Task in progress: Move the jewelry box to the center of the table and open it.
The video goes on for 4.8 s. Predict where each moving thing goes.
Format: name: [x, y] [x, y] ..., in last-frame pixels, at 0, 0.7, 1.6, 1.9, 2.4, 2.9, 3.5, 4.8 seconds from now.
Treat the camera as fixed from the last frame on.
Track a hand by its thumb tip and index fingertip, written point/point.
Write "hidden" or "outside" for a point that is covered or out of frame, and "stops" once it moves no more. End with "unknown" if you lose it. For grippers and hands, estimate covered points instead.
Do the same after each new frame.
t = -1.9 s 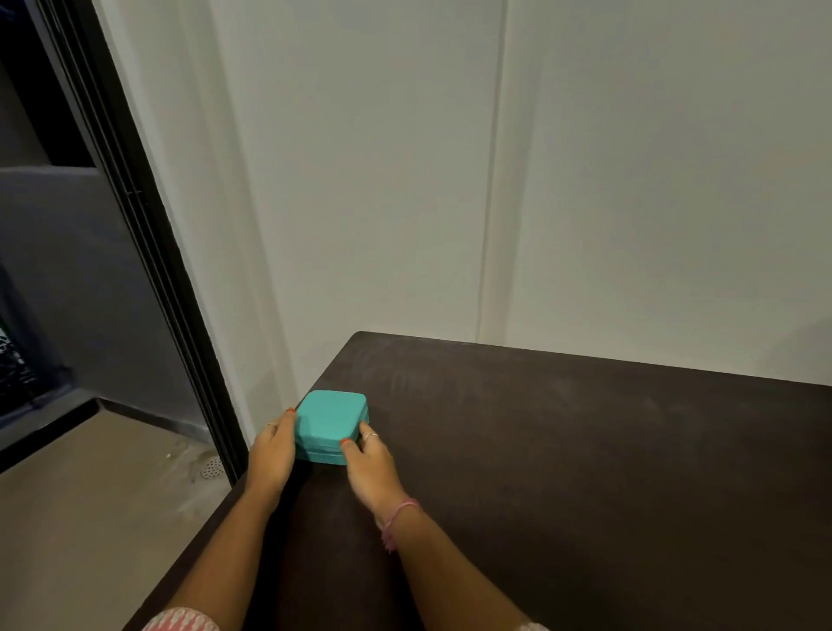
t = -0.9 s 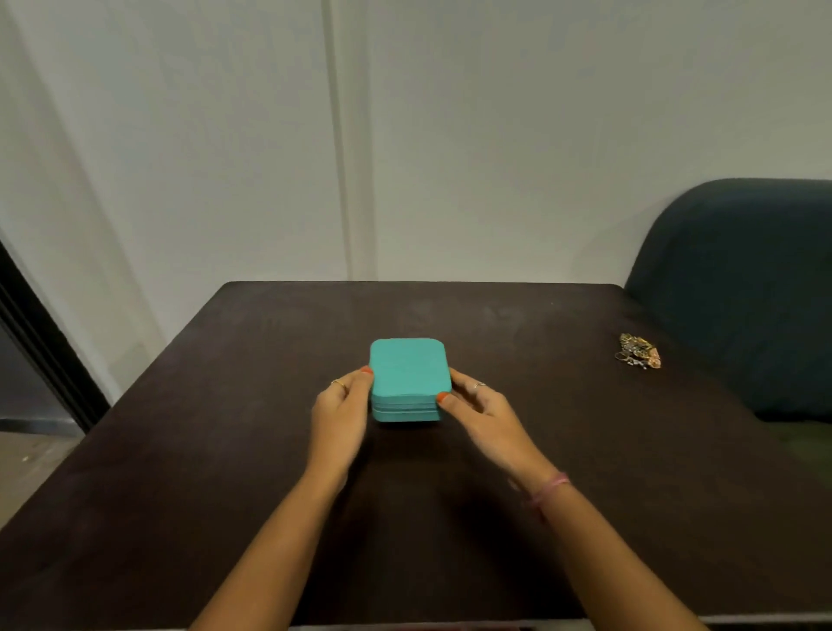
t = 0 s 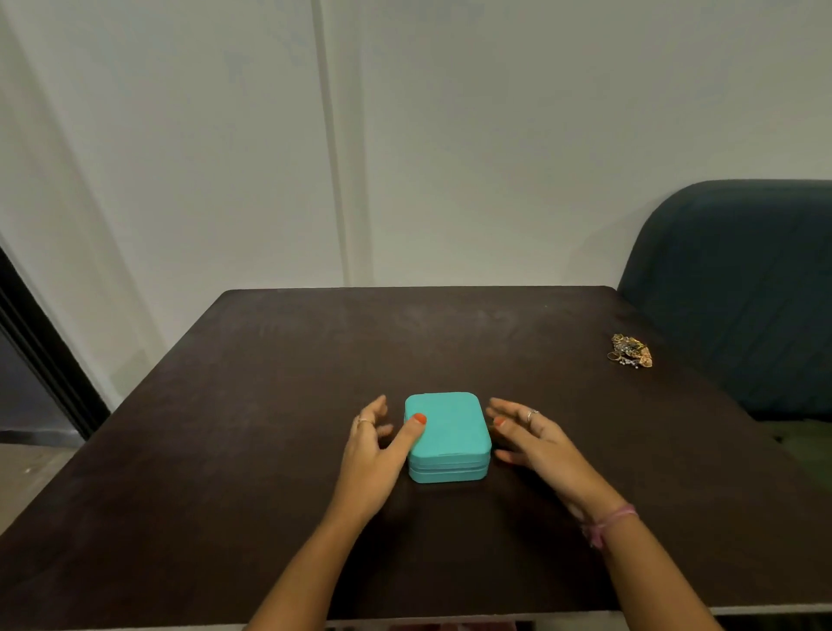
left hand: [419, 416]/[386, 390] [447, 463]/[427, 392] [446, 465]/[426, 396] [446, 464]/[426, 395] [398, 410]/[387, 381] [436, 469]/[419, 478] [386, 432]/[393, 433] [397, 388]/[406, 367]
right hand: [496, 423]/[487, 399] [470, 402]/[450, 399] [495, 404]/[485, 407] [492, 475]/[487, 473] [435, 485]/[445, 485] [454, 419]/[452, 391] [457, 421]/[453, 392] [477, 450]/[459, 394]

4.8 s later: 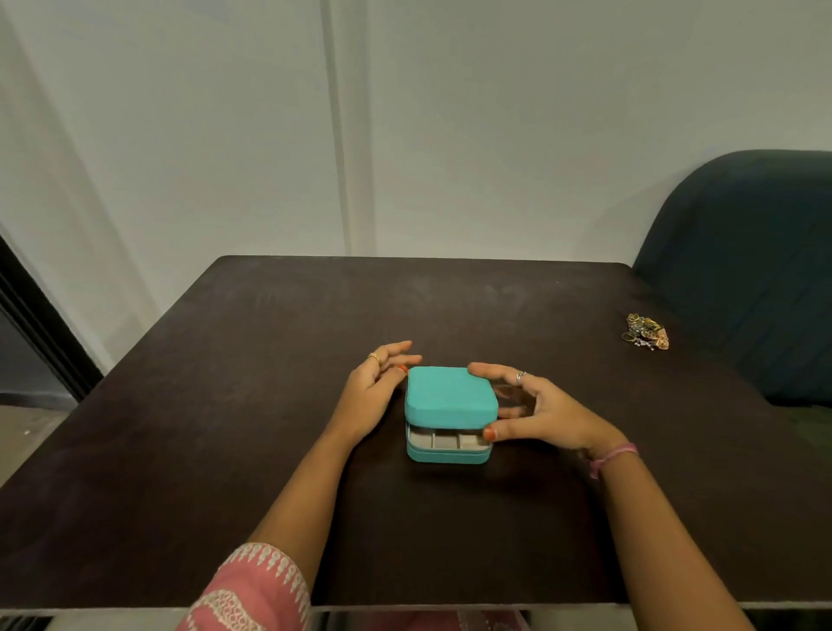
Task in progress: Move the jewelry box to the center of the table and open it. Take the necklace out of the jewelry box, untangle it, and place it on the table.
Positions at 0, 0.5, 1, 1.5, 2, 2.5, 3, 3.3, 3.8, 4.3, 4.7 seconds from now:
turquoise jewelry box: [450, 415] [448, 388] stops
gold necklace with ring pendant: hidden [471, 393] [471, 393] [471, 393] [471, 393] [469, 393] [468, 391] [465, 392] [477, 381] [480, 378] [486, 375]
left hand: [401, 364]/[411, 342] [429, 387]/[408, 321] [410, 382]/[423, 339] [408, 381]/[422, 336] [402, 371]/[422, 336] [398, 370]/[421, 340] [395, 368]/[419, 338] [390, 366]/[412, 335] [395, 355]/[402, 336] [486, 331]/[480, 322] [478, 329]/[480, 324]
right hand: [485, 432]/[467, 373] [477, 313]/[461, 348] [478, 315]/[459, 343] [485, 350]/[479, 342] [485, 370]/[485, 357] [474, 387]/[461, 381] [466, 384]/[462, 384] [469, 386]/[464, 386] [488, 364]/[478, 362] [487, 342]/[476, 334] [488, 334]/[476, 321]

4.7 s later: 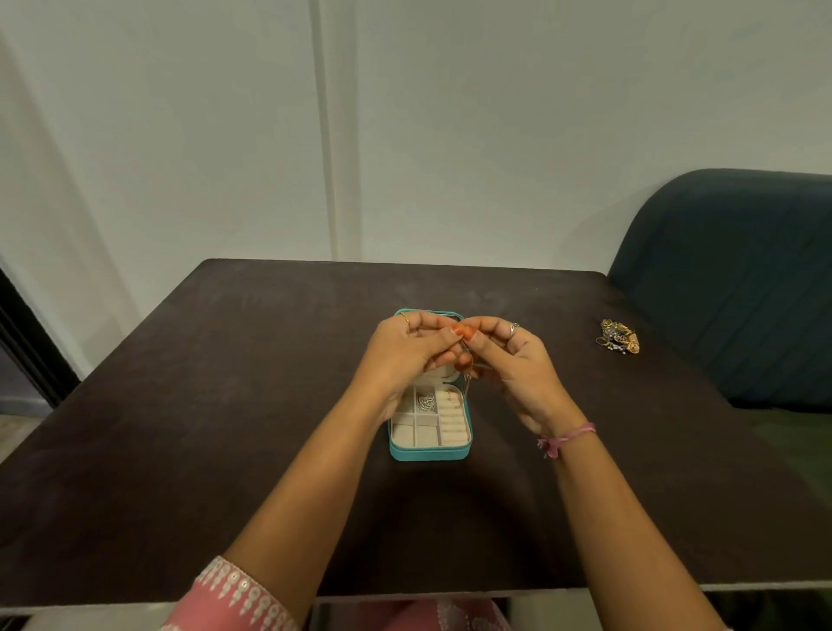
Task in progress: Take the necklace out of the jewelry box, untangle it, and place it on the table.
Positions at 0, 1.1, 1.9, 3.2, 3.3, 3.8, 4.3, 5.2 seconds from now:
gold necklace with ring pendant: [465, 375] [464, 316] [445, 317] [501, 326] [501, 330] [546, 371] [566, 405] [546, 418]
left hand: [458, 331]/[460, 327] [389, 258]/[389, 254] [367, 274]/[365, 270] [445, 407]/[449, 395] [449, 409]/[450, 398] [511, 449]/[510, 441] [542, 479]/[545, 475] [539, 488]/[534, 478]
right hand: [468, 336]/[457, 324] [537, 346]/[522, 349] [522, 353]/[515, 326] [540, 235]/[522, 223] [543, 238]/[525, 228] [556, 271]/[546, 270] [547, 318]/[534, 309] [510, 351]/[501, 347]

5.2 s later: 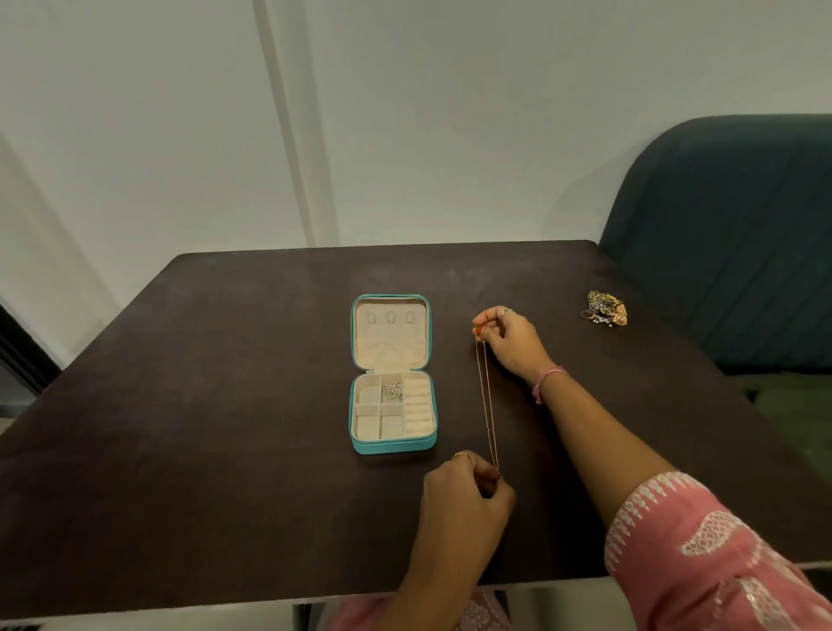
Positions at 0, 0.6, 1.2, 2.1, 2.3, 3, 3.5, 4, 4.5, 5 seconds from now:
gold necklace with ring pendant: [489, 409] [486, 411] [462, 445] stops
silver necklace with heart pendant: hidden hidden hidden [391, 396] [392, 394] [389, 354] [392, 355] [387, 341] [384, 306] [388, 312]
left hand: [506, 475]/[502, 465] [504, 478]/[494, 464] [438, 429]/[436, 430] [362, 423]/[362, 399] [362, 422]/[363, 399] [369, 344]/[369, 319] [380, 311]/[381, 304] [372, 292]/[380, 280] [367, 253]/[378, 236] [378, 229]/[389, 215]
right hand: [487, 331]/[476, 327] [479, 337]/[471, 329] [458, 312]/[448, 305] [395, 376]/[403, 383] [393, 377]/[407, 387] [391, 316]/[389, 335] [392, 310]/[384, 326] [401, 308]/[386, 301] [403, 306]/[386, 314] [423, 249]/[385, 268]

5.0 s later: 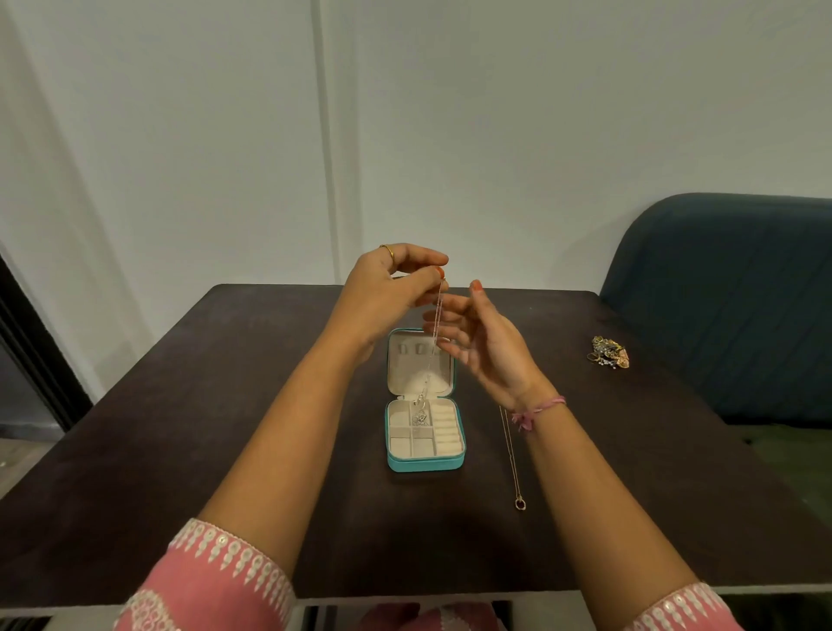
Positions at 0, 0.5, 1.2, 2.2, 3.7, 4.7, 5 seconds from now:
silver necklace with heart pendant: [435, 340] [440, 323] [469, 311] [464, 318] [605, 415] [557, 444] [565, 444]
left hand: [435, 271]/[444, 261] [413, 255]/[420, 246] [393, 270]/[388, 264] [386, 302]/[382, 299] [566, 467]/[564, 457] unknown
right hand: [467, 289]/[431, 303] [463, 315]/[462, 336] [525, 317]/[539, 278] [526, 321]/[540, 281] [576, 348]/[577, 340] [523, 386]/[525, 373] [530, 384]/[525, 373]

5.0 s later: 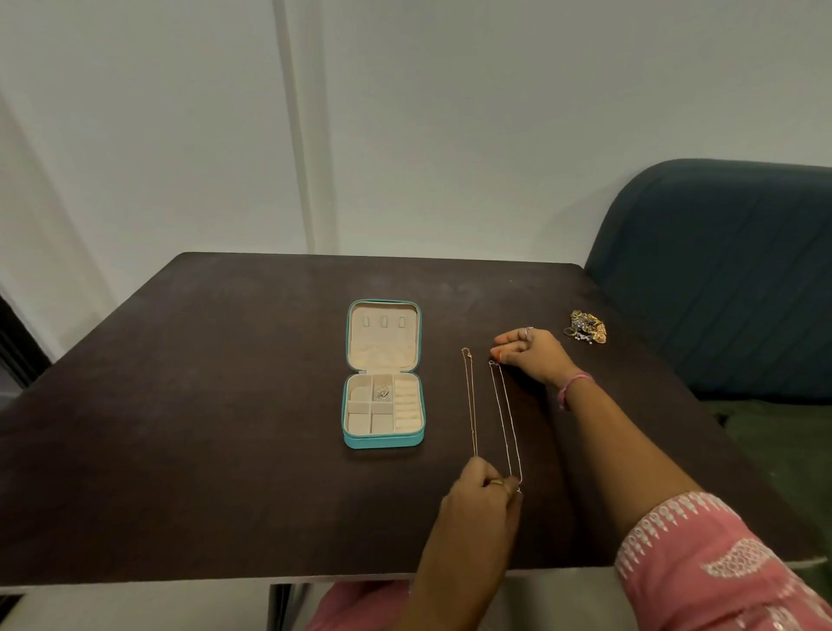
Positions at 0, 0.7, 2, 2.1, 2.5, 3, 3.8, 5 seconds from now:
silver necklace with heart pendant: [507, 424] [481, 433] stops
silver necklace with small pendant: [383, 392] [384, 392] [393, 343] [395, 330] [402, 287] [405, 268] [381, 293] [425, 319]
left hand: [524, 481]/[518, 467] [370, 412]/[347, 389] [388, 316]/[394, 296] [398, 300]/[400, 291] [400, 278]/[406, 273] [395, 294]/[393, 313] [396, 237]/[408, 214] [396, 255]/[423, 249]
right hand: [501, 359]/[497, 347] [393, 378]/[405, 394] [404, 298]/[386, 298] [407, 285]/[388, 286] [410, 224]/[394, 213] [439, 207]/[424, 190] [412, 374]/[401, 360] [450, 245]/[432, 234]

